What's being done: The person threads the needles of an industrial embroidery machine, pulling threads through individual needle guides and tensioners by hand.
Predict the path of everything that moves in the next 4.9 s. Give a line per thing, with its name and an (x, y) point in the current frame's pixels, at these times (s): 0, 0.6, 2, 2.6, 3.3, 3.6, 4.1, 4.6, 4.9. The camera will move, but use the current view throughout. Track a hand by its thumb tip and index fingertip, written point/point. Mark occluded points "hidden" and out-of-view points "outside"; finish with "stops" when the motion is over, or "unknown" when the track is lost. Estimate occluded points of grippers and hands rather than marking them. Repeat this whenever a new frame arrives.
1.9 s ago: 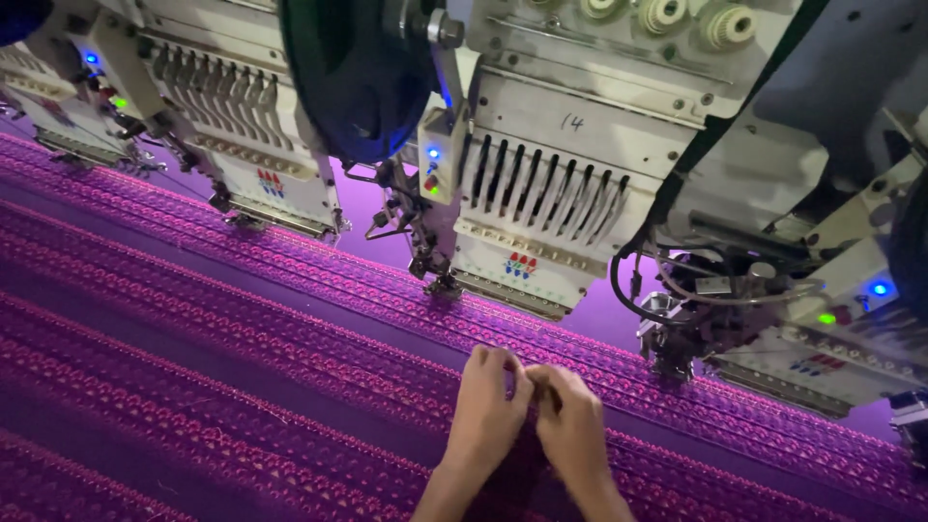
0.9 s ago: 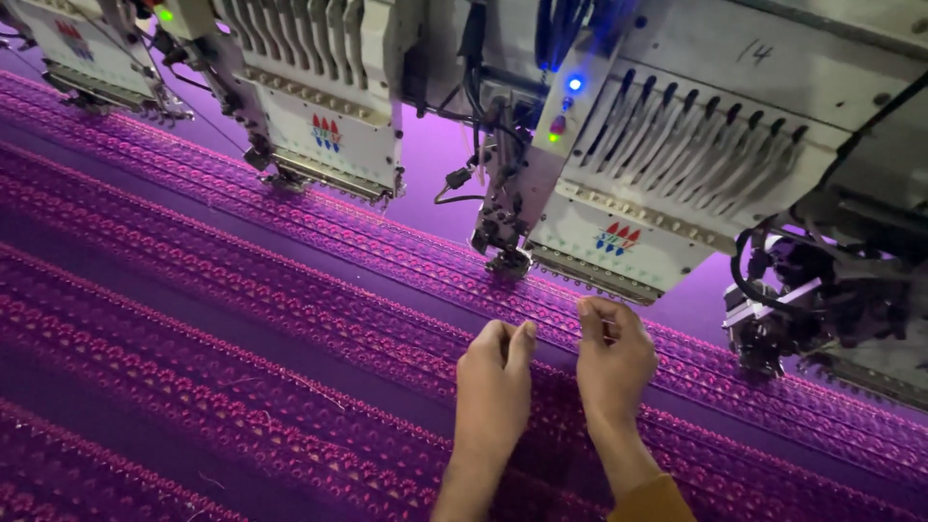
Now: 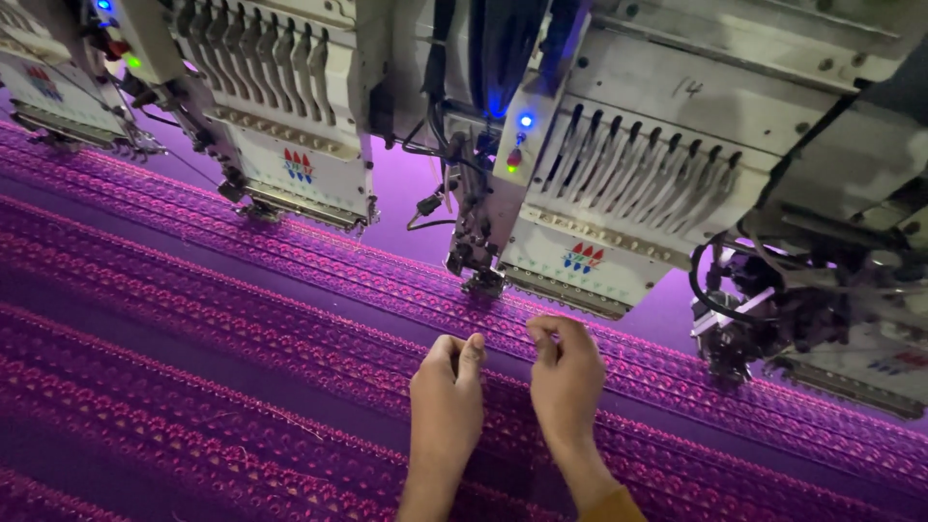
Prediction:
small dark thread snips: (555, 345) (545, 413) hidden hidden hidden hidden hidden hidden hidden
left hand: (477, 336)/(479, 367) (485, 343)/(495, 369) (520, 384)/(544, 370) (528, 386)/(542, 391) (501, 364)/(511, 374) (491, 362)/(501, 372) (474, 361)/(498, 359) stops
right hand: (535, 329)/(533, 324) (525, 396)/(515, 391) (504, 484)/(505, 494) (551, 284)/(545, 282) (569, 316)/(578, 314) (536, 326)/(523, 313) (532, 366)/(522, 356) (525, 305)/(521, 305) (534, 302)/(535, 299)

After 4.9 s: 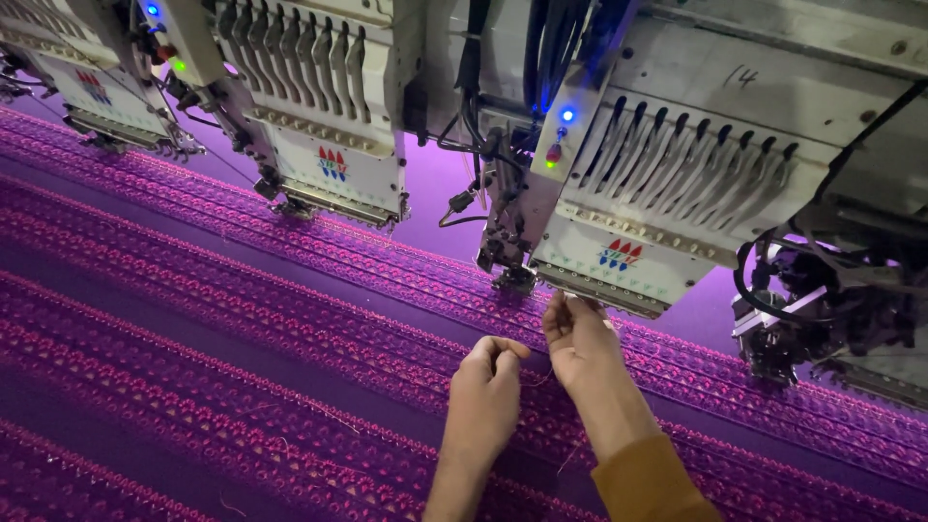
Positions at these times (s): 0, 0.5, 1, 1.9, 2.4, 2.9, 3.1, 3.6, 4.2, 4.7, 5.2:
small dark thread snips: hidden hidden hidden hidden hidden hidden hidden hidden (443, 407) (484, 400) (519, 394)
loose pink thread strands: (535, 377) (541, 380) (540, 392) (553, 378) hidden hidden hidden hidden hidden hidden (484, 361)
left hand: (505, 359)/(528, 359) (509, 361)/(532, 362) (511, 359)/(534, 362) (542, 364)/(557, 375) (545, 374)/(568, 377) (414, 335)/(436, 332) (381, 330)/(405, 323) (376, 328)/(402, 321) (392, 312)/(415, 309) (413, 320)/(433, 339) (480, 279)/(489, 272)
right hand: (568, 298)/(568, 295) (558, 311)/(553, 316) (577, 305)/(590, 305) (566, 342)/(551, 334) (573, 282)/(561, 283) (452, 271)/(433, 265) (445, 262)/(437, 256) (406, 266)/(412, 269) (424, 408)/(443, 416) (463, 311)/(462, 312) (506, 374)/(496, 362)

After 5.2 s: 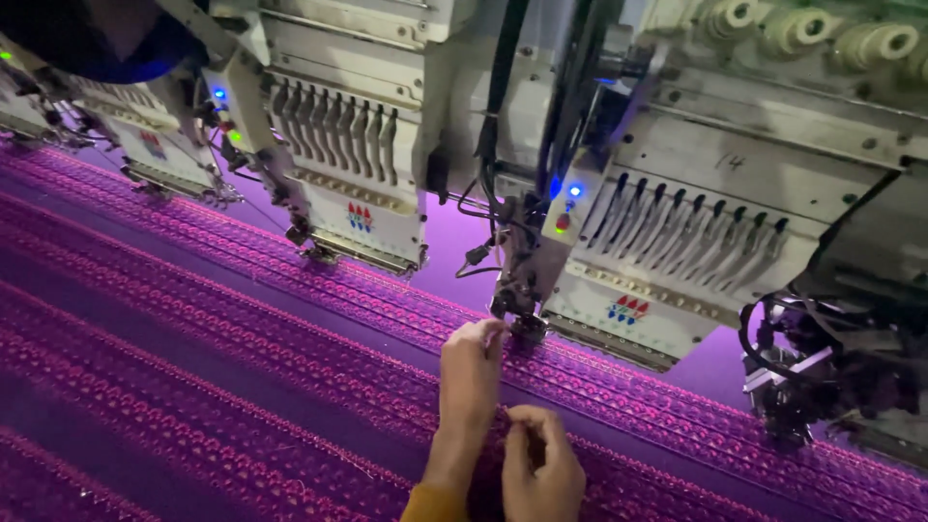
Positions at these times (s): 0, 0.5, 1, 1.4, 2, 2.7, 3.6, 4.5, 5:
small dark thread snips: (534, 447) (538, 451) (538, 451) (561, 448) (544, 382) hidden hidden hidden hidden
loose pink thread strands: (500, 412) (483, 397) (467, 382) (476, 381) hidden hidden hidden hidden hidden
left hand: (498, 332)/(506, 325) (519, 330)/(522, 325) (518, 320)/(521, 324) (518, 326)/(518, 323) (519, 328)/(518, 318) (525, 333)/(526, 323) (521, 334)/(525, 326) (521, 273)/(523, 276) (538, 263)/(540, 221)
right hand: (522, 426)/(512, 414) (525, 430)/(519, 416) (530, 440)/(531, 415) (554, 440)/(551, 419) (541, 365)/(534, 345) (529, 358)/(536, 330) (532, 378)/(537, 359) (531, 337)/(535, 291) (579, 215)/(580, 189)

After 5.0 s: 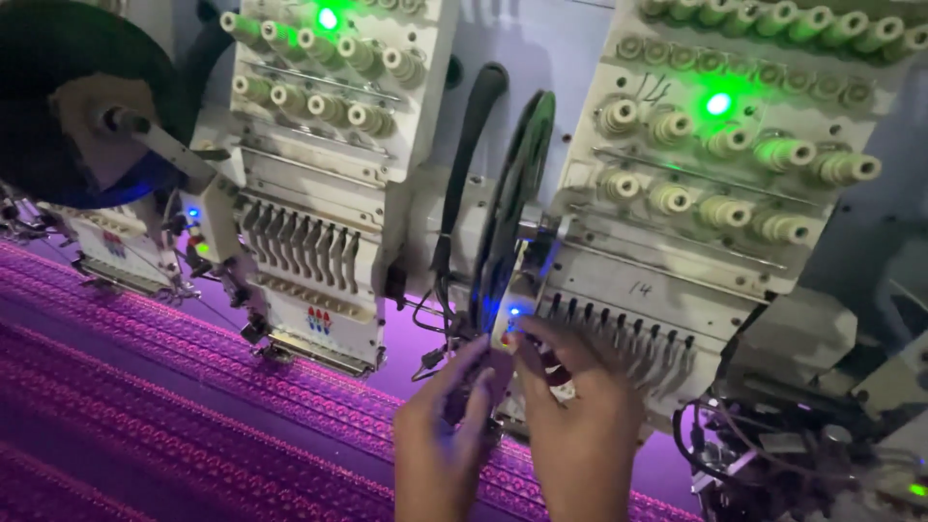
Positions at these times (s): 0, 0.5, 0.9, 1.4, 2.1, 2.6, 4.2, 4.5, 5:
small dark thread snips: hidden hidden hidden hidden (475, 491) (473, 504) hidden hidden outside
left hand: (485, 383)/(487, 342) (496, 385)/(493, 337) (425, 369)/(439, 361) (439, 421)/(443, 411) (438, 422)/(441, 404) (437, 441)/(443, 441) outside outside outside
right hand: (518, 344)/(517, 322) (508, 338)/(515, 324) (468, 297)/(513, 246) (479, 263)/(520, 248) (447, 472)/(448, 512) (453, 486)/outside outside outside outside

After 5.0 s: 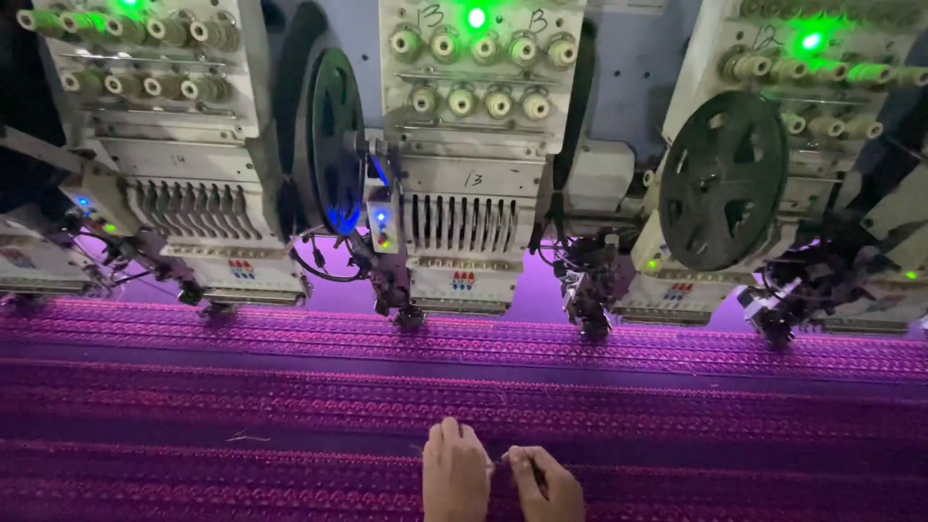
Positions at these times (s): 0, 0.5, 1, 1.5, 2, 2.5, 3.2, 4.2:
small dark thread snips: (538, 474) (539, 485) (425, 490) (409, 474) (398, 477) (394, 471) (364, 436) hidden
loose pink thread strands: (492, 464) (420, 454) (349, 445) (345, 455) (328, 438) hidden hidden (292, 416)
left hand: (476, 452)/(469, 442) (428, 444)/(429, 445) (350, 453)/(336, 426) (316, 480)/(329, 466) (321, 446)/(317, 445) (316, 434)/(309, 443) (307, 429)/(308, 431) (281, 421)/(277, 428)
right hand: (514, 454)/(503, 462) (518, 468)/(514, 469) (402, 481)/(402, 481) (381, 461)/(382, 448) (385, 450)/(365, 469) (375, 451)/(370, 452) (343, 428)/(337, 422) (316, 385)/(306, 385)

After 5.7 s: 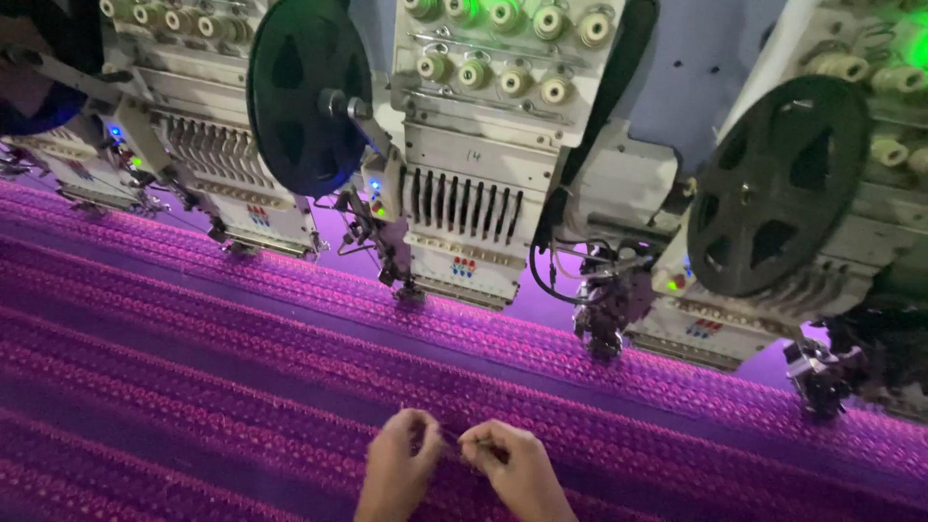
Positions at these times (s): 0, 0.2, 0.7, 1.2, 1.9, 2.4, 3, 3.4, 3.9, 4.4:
small dark thread snips: (496, 452) (511, 501) (519, 506) (516, 511) (511, 518) (535, 463) hidden hidden hidden hidden
loose pink thread strands: (444, 439) (424, 449) (454, 465) (467, 439) (486, 402) (482, 387) hidden hidden hidden hidden
left hand: (432, 429)/(437, 431) (402, 441)/(406, 438) (418, 439)/(421, 438) outside (490, 408)/(484, 406) (471, 379)/(471, 398) (439, 372)/(443, 393) (448, 385)/(442, 397) (410, 368)/(408, 396) (441, 358)/(436, 386)
right hand: (466, 450)/(462, 452) (480, 487)/(476, 484) (492, 493)/(486, 489) outside (491, 486)/(478, 505) (519, 453)/(512, 450) (498, 392)/(494, 395) (487, 417)/(471, 414) (688, 439)/(694, 423) (639, 405)/(636, 410)

